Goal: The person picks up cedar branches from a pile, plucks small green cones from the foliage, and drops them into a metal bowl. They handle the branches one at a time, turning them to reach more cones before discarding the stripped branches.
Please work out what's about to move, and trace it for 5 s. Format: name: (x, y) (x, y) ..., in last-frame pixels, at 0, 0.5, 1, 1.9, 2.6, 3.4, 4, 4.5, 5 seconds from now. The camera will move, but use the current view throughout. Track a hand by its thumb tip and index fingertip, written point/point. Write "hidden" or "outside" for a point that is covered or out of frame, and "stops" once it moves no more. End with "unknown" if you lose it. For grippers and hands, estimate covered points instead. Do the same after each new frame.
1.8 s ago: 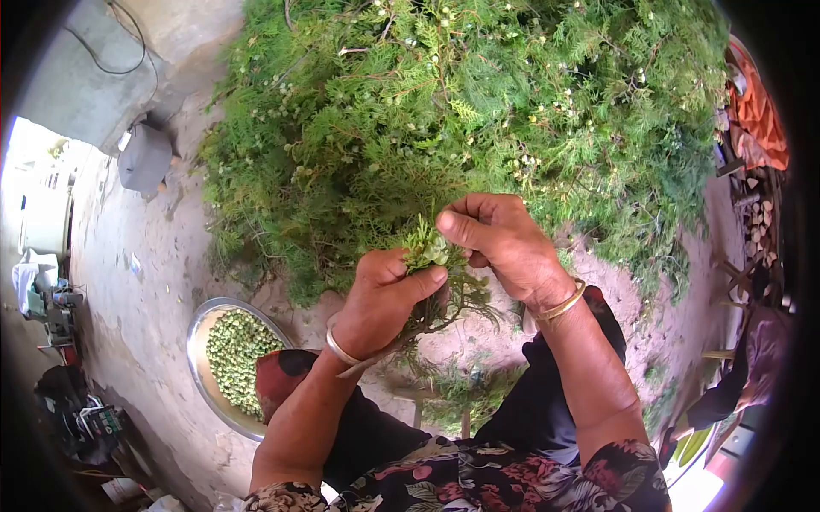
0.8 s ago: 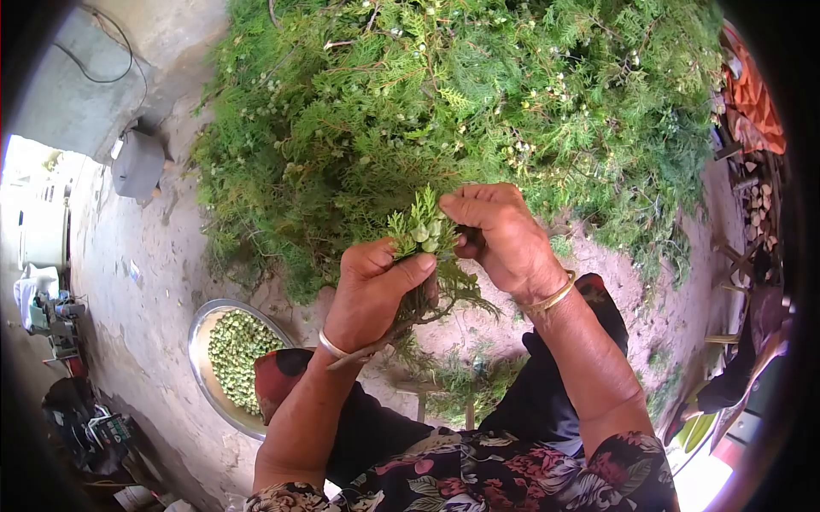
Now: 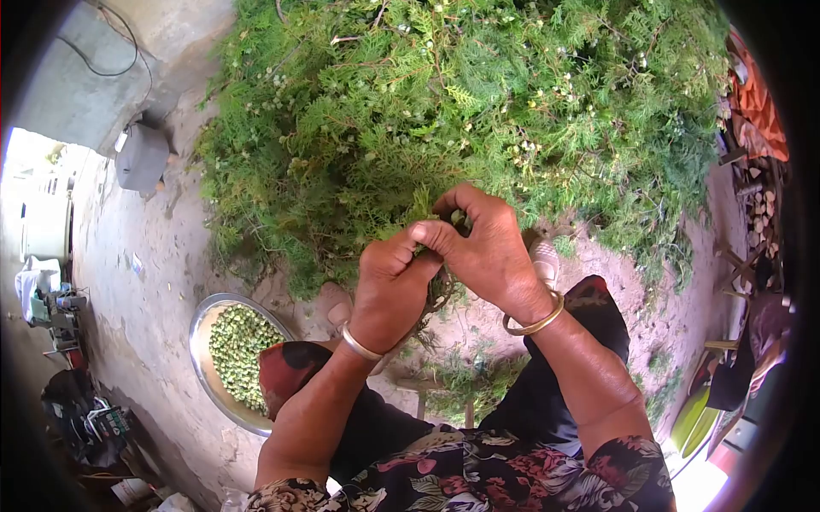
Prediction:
forked green cedar branch: (433, 262) (425, 261) (427, 262) (362, 222) (432, 213) (416, 257) (418, 262) (425, 262) (414, 259)
handful of small green cones: (459, 221) hidden hidden (487, 248) (477, 227) (467, 206) (464, 239) (460, 231) (457, 224)
left hand: (437, 250)/(445, 242) (431, 249)/(440, 245) (430, 249)/(445, 241) (331, 201)/(339, 183) (399, 204)/(391, 190) (411, 240)/(402, 233) (409, 238)/(410, 225) (412, 256)/(406, 243) (402, 238)/(396, 232)
right hand: (416, 225)/(444, 211) (435, 215)/(432, 216) (444, 224)/(443, 222) (472, 200)/(463, 229) (412, 261)/(407, 255) (431, 209)/(444, 209) (449, 192)/(444, 216) (466, 174)/(463, 181) (435, 203)/(437, 211)

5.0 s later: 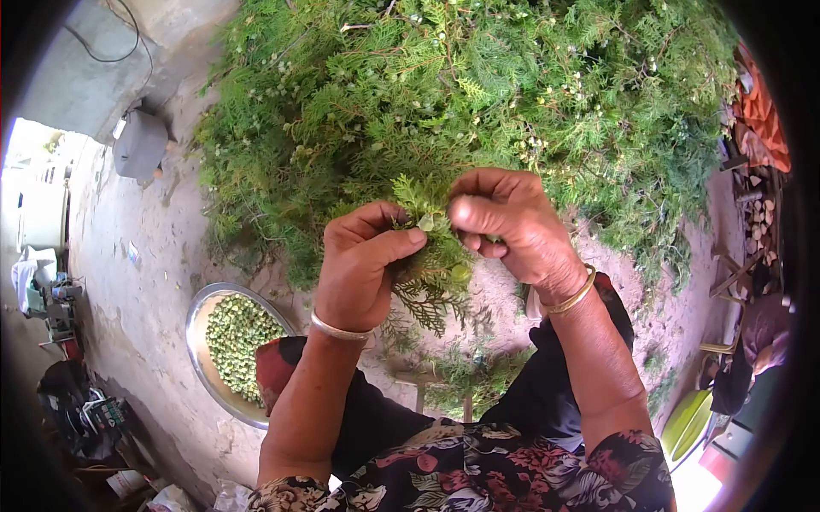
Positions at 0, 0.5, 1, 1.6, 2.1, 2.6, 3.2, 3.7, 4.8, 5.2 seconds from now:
forked green cedar branch: (432, 252) (432, 248) (446, 265) (445, 270) (446, 260) (441, 251) (416, 230) (443, 225) (403, 238) (390, 242)
handful of small green cones: (475, 218) (471, 211) (483, 217) (497, 249) (494, 241) (481, 207) (488, 217) (495, 226) hidden hidden
left hand: (419, 230)/(413, 223) (420, 224)/(415, 220) (435, 242)/(444, 232) (419, 247)/(457, 228) (430, 230)/(447, 232) (433, 217)/(437, 227) (380, 197)/(394, 200) (441, 215)/(438, 211) (419, 227)/(421, 231) (387, 209)/(392, 210)
right hand: (459, 195)/(455, 204) (437, 232)/(447, 216) (442, 237)/(446, 223) (486, 226)/(454, 214) (468, 214)/(452, 198) (455, 210)/(453, 207) (460, 203)/(459, 201) (485, 178)/(481, 189) (105, 346)/(114, 320) (220, 138)/(177, 205)

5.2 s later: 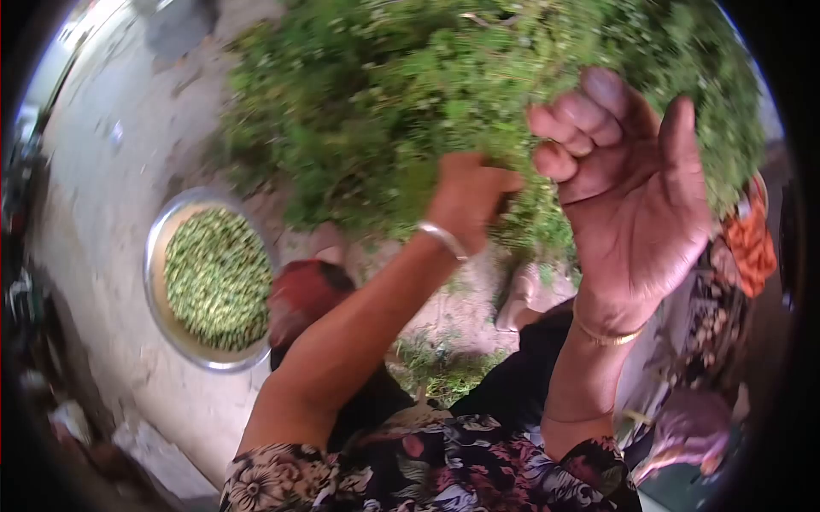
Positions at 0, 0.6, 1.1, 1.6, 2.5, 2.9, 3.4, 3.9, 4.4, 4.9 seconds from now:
forked green cedar branch: (506, 198) (538, 204) (548, 213) (524, 188) (578, 171) (584, 171) (552, 172) (548, 190) (555, 224) (538, 238)
left hand: (520, 171)/(518, 174) (548, 184)/(540, 176) (555, 236)/(550, 207) (521, 163)/(515, 149) (498, 129)/(488, 129) (541, 179)/(530, 188) (552, 143)/(549, 144) (537, 160)/(538, 150) (559, 207)/(564, 202) (539, 215)/(542, 217)
right hand: (675, 110)/(579, 73) (560, 220)/(549, 206) (570, 207)/(574, 187) (613, 180)/(586, 177) (565, 192)/(560, 201) (565, 200)/(555, 203) (524, 226)/(517, 227) (568, 197)/(571, 189) (585, 193)/(577, 195) (555, 202)/(565, 194)

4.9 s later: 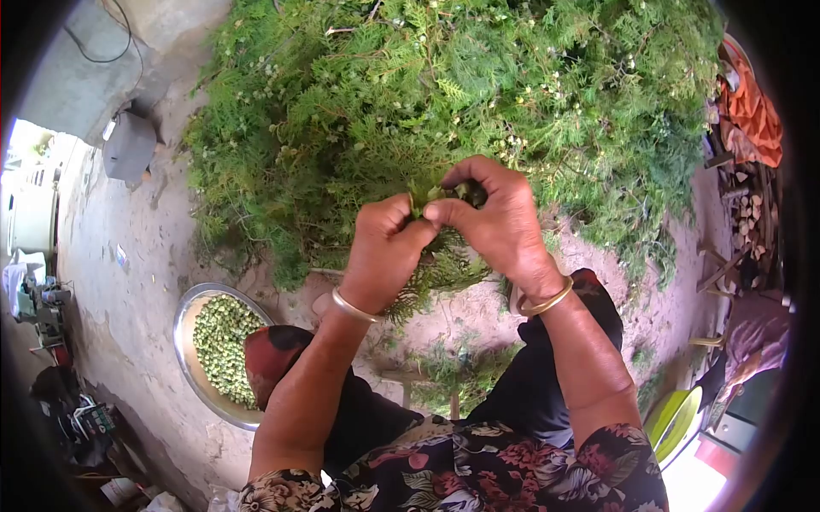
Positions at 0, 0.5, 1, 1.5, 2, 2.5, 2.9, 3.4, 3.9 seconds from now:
forked green cedar branch: (436, 250) (438, 260) (387, 212) (503, 368) hidden hidden hidden hidden hidden
long-stemmed green cedar branch: hidden hidden hidden hidden (404, 187) (421, 163) (429, 163) (398, 159) (429, 183)
handful of small green cones: (470, 193) (464, 196) (539, 155) (560, 181) (571, 181) (528, 196) (494, 208) (544, 167) hidden
left hand: (430, 223)/(437, 222) (429, 235)/(433, 233) (359, 196)/(369, 182) (492, 364)/(492, 347) (404, 199)/(403, 204) (422, 193)/(422, 188) (448, 218)/(453, 203) (416, 206)/(417, 185) (442, 248)/(448, 230)
right hand: (438, 202)/(451, 185) (436, 205)/(448, 197) (547, 132)/(536, 133) (563, 153)/(553, 158) (573, 149)/(558, 154) (527, 174)/(521, 175) (459, 221)/(471, 214) (542, 142)/(530, 143) (473, 165)/(470, 168)

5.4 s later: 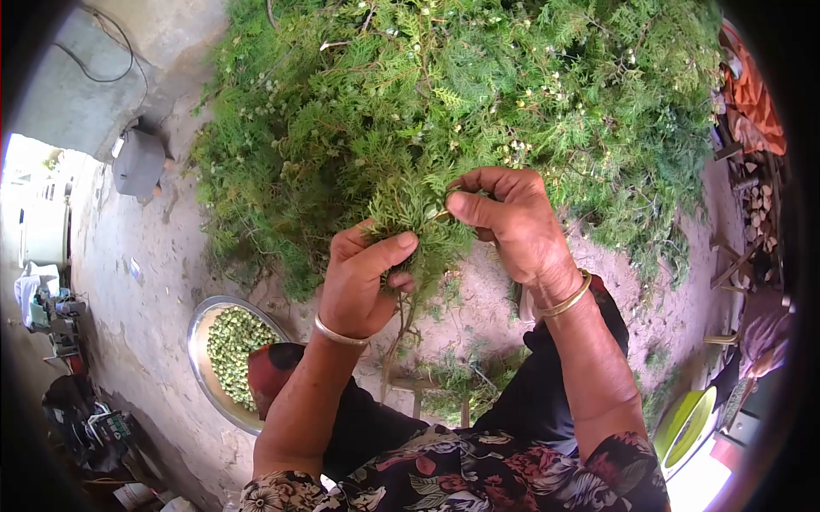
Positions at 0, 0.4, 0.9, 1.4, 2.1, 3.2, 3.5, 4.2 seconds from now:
long-stemmed green cedar branch: (413, 233) (404, 232) (409, 234) (414, 241) (430, 251) (431, 254) (426, 252) (420, 251)
left hand: (407, 236)/(413, 230) (399, 235)/(405, 227) (403, 255)/(407, 240) (395, 273)/(410, 250) (426, 263)/(433, 254) (427, 268)/(431, 260) (424, 264)/(421, 261) (420, 263)/(416, 236)
right hand: (449, 202)/(450, 200) (448, 210)/(441, 201) (503, 155)/(494, 159) (463, 210)/(439, 203) (515, 151)/(507, 162) (449, 215)/(443, 210) (445, 208)/(443, 202) (445, 217)/(437, 210)

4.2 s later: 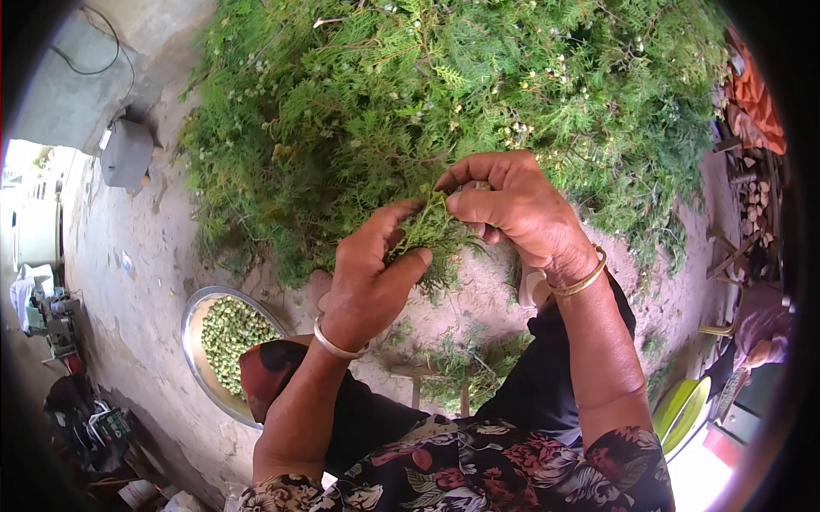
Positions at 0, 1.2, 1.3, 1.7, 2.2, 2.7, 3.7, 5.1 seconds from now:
long-stemmed green cedar branch: (428, 241) (404, 241) (405, 239) (420, 235) (431, 235) (404, 221) (407, 224) (393, 224)
handful of small green cones: hidden (497, 177) (493, 193) (505, 182) (518, 170) (481, 193) (503, 176) (440, 232)
left hand: (427, 253)/(423, 224) (384, 239)/(398, 222) (383, 239)/(399, 214) (406, 233)/(420, 216) (429, 233)/(436, 230) (406, 214)/(410, 209) (397, 215)/(399, 215) (417, 230)/(420, 220)
right hand: (457, 204)/(446, 196) (495, 151)/(479, 141) (479, 153)/(465, 157) (453, 190)/(445, 188) (504, 135)/(499, 139) (443, 203)/(442, 202) (499, 143)/(480, 152) (427, 211)/(420, 202)

